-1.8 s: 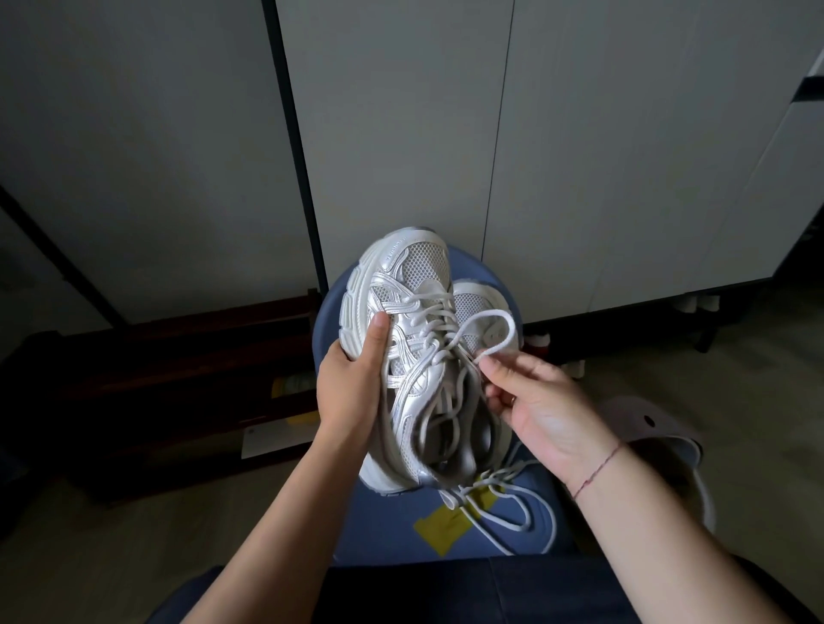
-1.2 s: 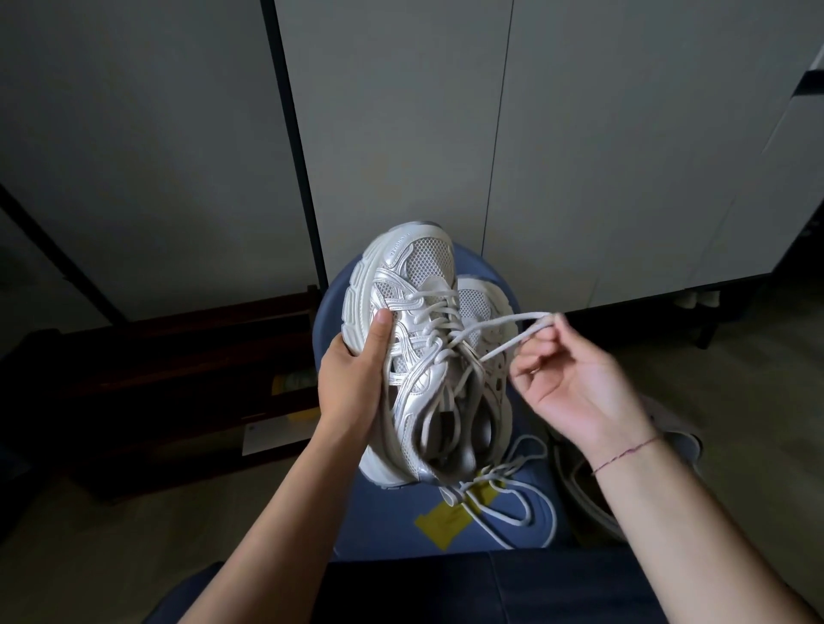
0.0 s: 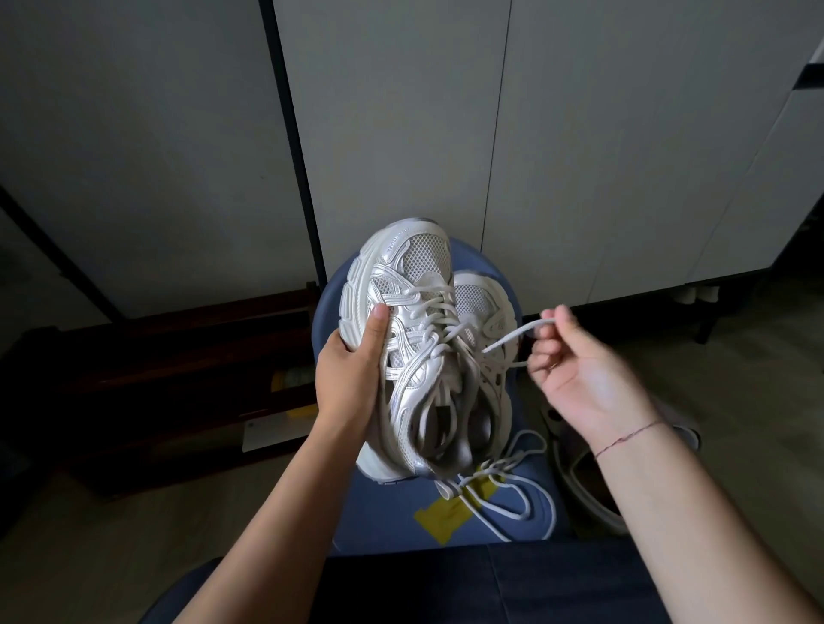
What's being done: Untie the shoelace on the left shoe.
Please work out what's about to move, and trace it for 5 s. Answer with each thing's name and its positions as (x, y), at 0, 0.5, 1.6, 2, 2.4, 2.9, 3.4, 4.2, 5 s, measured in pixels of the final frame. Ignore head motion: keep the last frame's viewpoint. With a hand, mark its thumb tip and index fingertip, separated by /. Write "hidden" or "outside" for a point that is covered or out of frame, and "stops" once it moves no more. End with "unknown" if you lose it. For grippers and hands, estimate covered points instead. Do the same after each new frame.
white and silver sneaker: (408, 350) (418, 360) (407, 354) (411, 361) (403, 354) (408, 358) (414, 361) (416, 362) (424, 358)
white shoelace: (469, 335) (459, 340) (460, 342) (457, 348) (464, 343) (464, 346) (457, 353) (459, 351) (476, 348)
left hand: (384, 304)/(378, 320) (402, 309)/(389, 328) (393, 305)/(379, 327) (402, 311)/(386, 337) (387, 307)/(377, 332) (399, 311)/(381, 340) (405, 312)/(381, 346) (406, 314)/(386, 347) (407, 314)/(396, 329)
right hand: (554, 308)/(545, 316) (460, 354)/(457, 358) (485, 328)/(502, 368) (460, 352)/(474, 367) (521, 324)/(532, 350) (504, 322)/(513, 351) (451, 355)/(475, 372) (458, 344)/(472, 374) (489, 329)/(491, 332)

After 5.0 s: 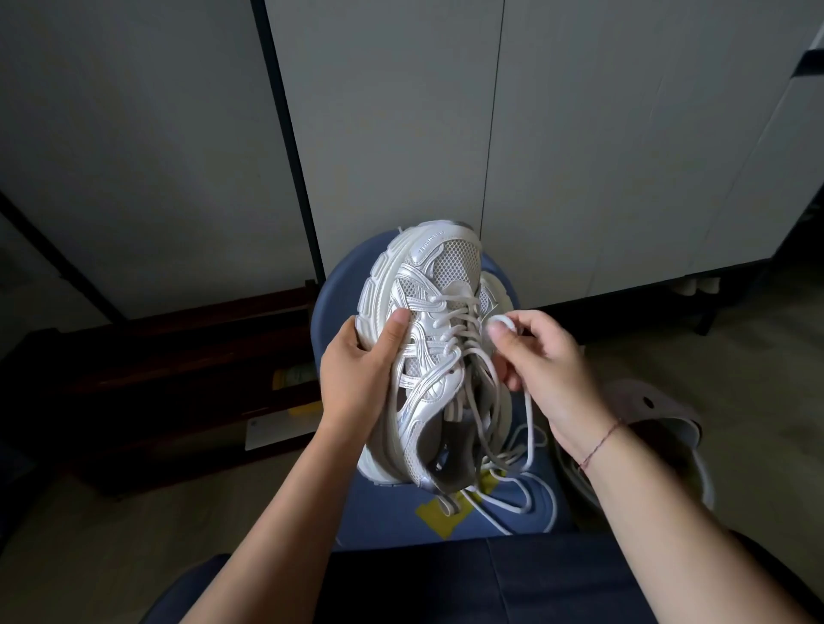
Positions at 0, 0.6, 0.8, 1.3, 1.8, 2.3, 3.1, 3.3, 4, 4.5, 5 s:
white and silver sneaker: (422, 354) (400, 339) (410, 343) (424, 352) (427, 356) (416, 344) (417, 348) (423, 345) (416, 347) stops
white shoelace: (474, 342) (451, 341) (457, 338) (468, 333) (470, 340) (468, 324) (465, 322) (474, 322) (476, 326) (472, 329) (465, 332)
left hand: (404, 310)/(394, 325) (368, 295)/(366, 304) (382, 299)/(381, 307) (409, 309)/(389, 340) (414, 314)/(389, 345) (387, 301)/(384, 316) (386, 302)/(385, 317) (389, 302)/(389, 314) (386, 302)/(387, 319) (390, 304)/(389, 317) (397, 307)/(389, 323)
right hand: (487, 323)/(489, 326) (485, 325)/(500, 379) (477, 359)/(497, 366) (474, 346)/(478, 344) (481, 350)/(476, 369) (535, 303)/(531, 336) (481, 336)/(473, 327) (542, 297)/(537, 309) (600, 279)/(592, 287) (532, 307)/(523, 313) (502, 326)/(503, 366)

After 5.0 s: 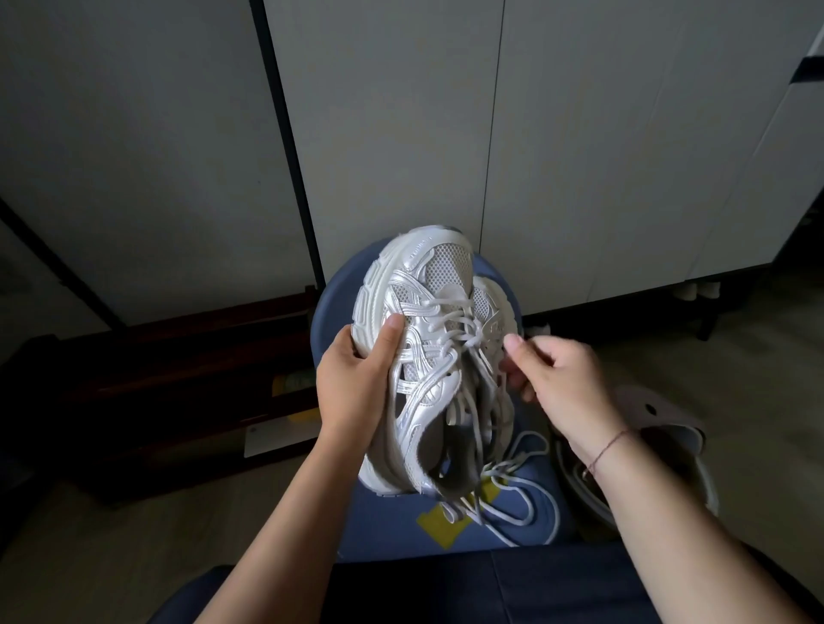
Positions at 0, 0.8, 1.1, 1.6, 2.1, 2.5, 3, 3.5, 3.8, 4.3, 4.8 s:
white and silver sneaker: (420, 360) (433, 398) (432, 396) (425, 387) (431, 385) (424, 376) (426, 380) (428, 385) (422, 382) (426, 381) (420, 378)
white shoelace: (466, 340) (470, 384) (465, 382) (461, 370) (472, 366) (472, 358) (466, 359) (471, 356) (480, 364) (472, 361) (461, 363)
left hand: (398, 315)/(390, 330) (434, 335)/(408, 369) (428, 332)/(403, 364) (422, 328)/(386, 361) (429, 329)/(387, 361) (417, 321)/(383, 355) (418, 326)/(382, 363) (424, 329)/(384, 363) (416, 327)/(374, 363) (418, 327)/(381, 361) (412, 322)/(380, 359)
right hand: (504, 333)/(505, 374) (463, 395)/(468, 390) (458, 383)/(466, 391) (442, 375)/(456, 372) (473, 338)/(482, 365) (522, 311)/(523, 341) (467, 344)/(481, 365) (460, 362)/(480, 340) (546, 302)/(562, 301) (484, 330)/(498, 352) (447, 370)/(463, 370)

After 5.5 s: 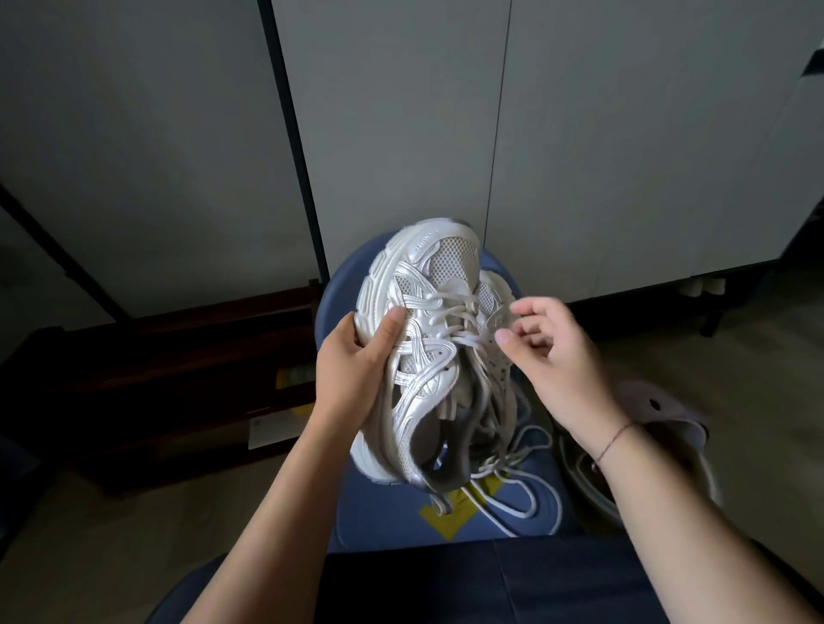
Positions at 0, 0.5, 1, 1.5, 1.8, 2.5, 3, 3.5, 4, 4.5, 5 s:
white and silver sneaker: (421, 352) (431, 358) (434, 356) (437, 358) (447, 359) (430, 354) (427, 351) (431, 354) (436, 360) stops
white shoelace: (472, 337) (479, 343) (483, 339) (481, 340) (491, 341) (475, 335) (468, 327) (479, 331) stops
left hand: (401, 308)/(389, 329) (413, 312)/(400, 328) (414, 311)/(401, 335) (417, 314)/(405, 331) (425, 311)/(417, 331) (403, 308)/(399, 331) (400, 308)/(401, 328) (408, 314)/(396, 326) stops
right hand: (497, 331)/(505, 317) (472, 345)/(491, 338) (488, 323)/(489, 342) (499, 324)/(509, 332) (523, 310)/(526, 312) (549, 293)/(551, 300) (480, 325)/(476, 317) (503, 313)/(505, 328) (516, 311)/(492, 322) (507, 316)/(500, 337) (497, 327)/(491, 317)

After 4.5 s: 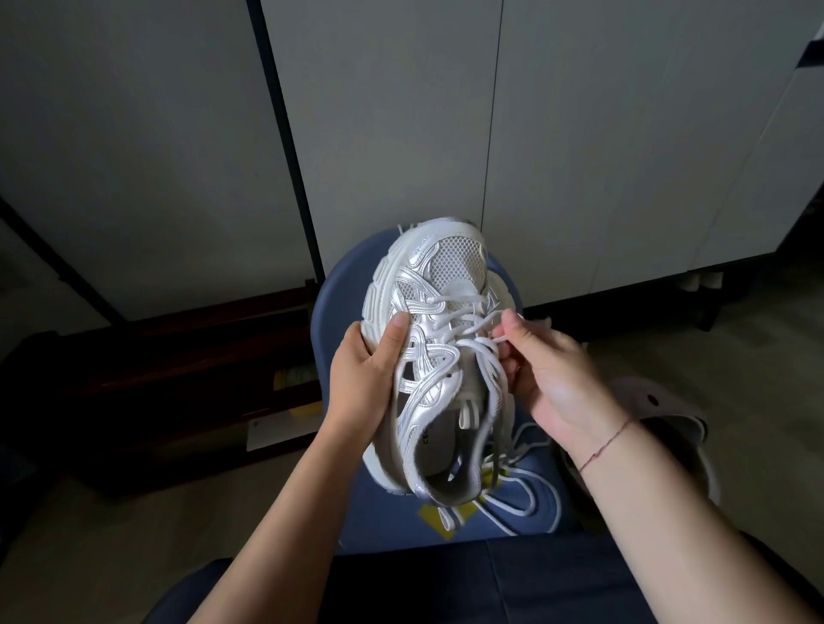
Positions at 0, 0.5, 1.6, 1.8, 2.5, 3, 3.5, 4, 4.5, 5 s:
white and silver sneaker: (431, 358) (433, 359) (423, 352) (427, 357) (415, 351) (420, 353) (422, 352) (431, 360) (405, 352) (430, 365)
white shoelace: (478, 335) (477, 333) (476, 327) (479, 333) (475, 330) (473, 332) (481, 331) (481, 337) (458, 333) (469, 338)
left hand: (407, 312)/(395, 327) (406, 313)/(396, 330) (393, 309)/(385, 323) (399, 312)/(390, 329) (385, 307)/(378, 321) (391, 311)/(385, 325) (392, 310)/(385, 325) (408, 316)/(396, 328) (383, 307)/(368, 325) (412, 319)/(389, 339)
right hand: (502, 315)/(496, 335) (492, 325)/(487, 315) (570, 283)/(564, 296) (558, 291)/(536, 305) (559, 299)/(556, 311) (485, 329)/(488, 331) (558, 300)/(557, 314) (507, 310)/(514, 352) (509, 315)/(515, 376) (469, 327)/(460, 340)

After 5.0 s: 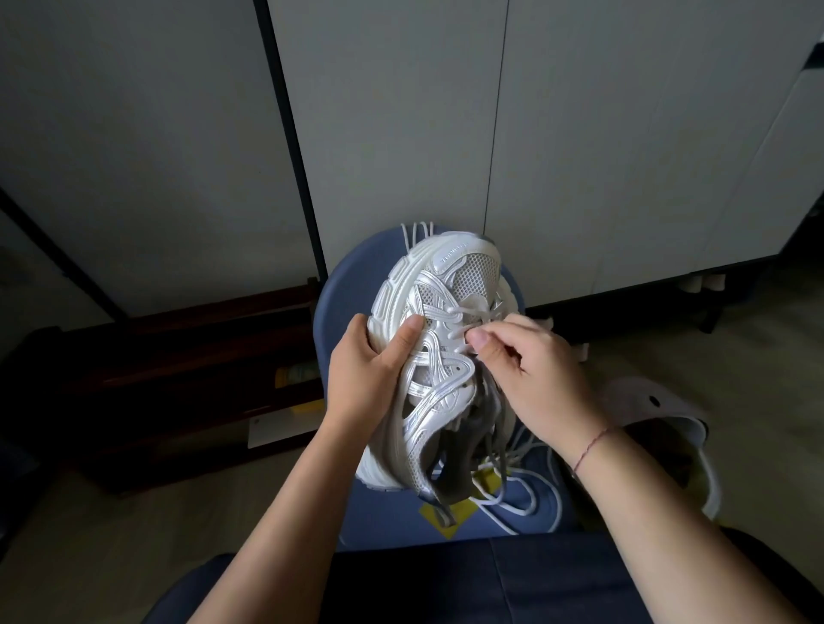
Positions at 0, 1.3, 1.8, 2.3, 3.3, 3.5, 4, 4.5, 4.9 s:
right hand: (473, 326)/(463, 339) (493, 323)/(491, 334) (478, 323)/(488, 344) (529, 312)/(529, 325) (455, 344)/(476, 351) (491, 313)/(509, 338) (450, 343)/(473, 353) (561, 292)/(567, 304) (462, 328)/(472, 358)

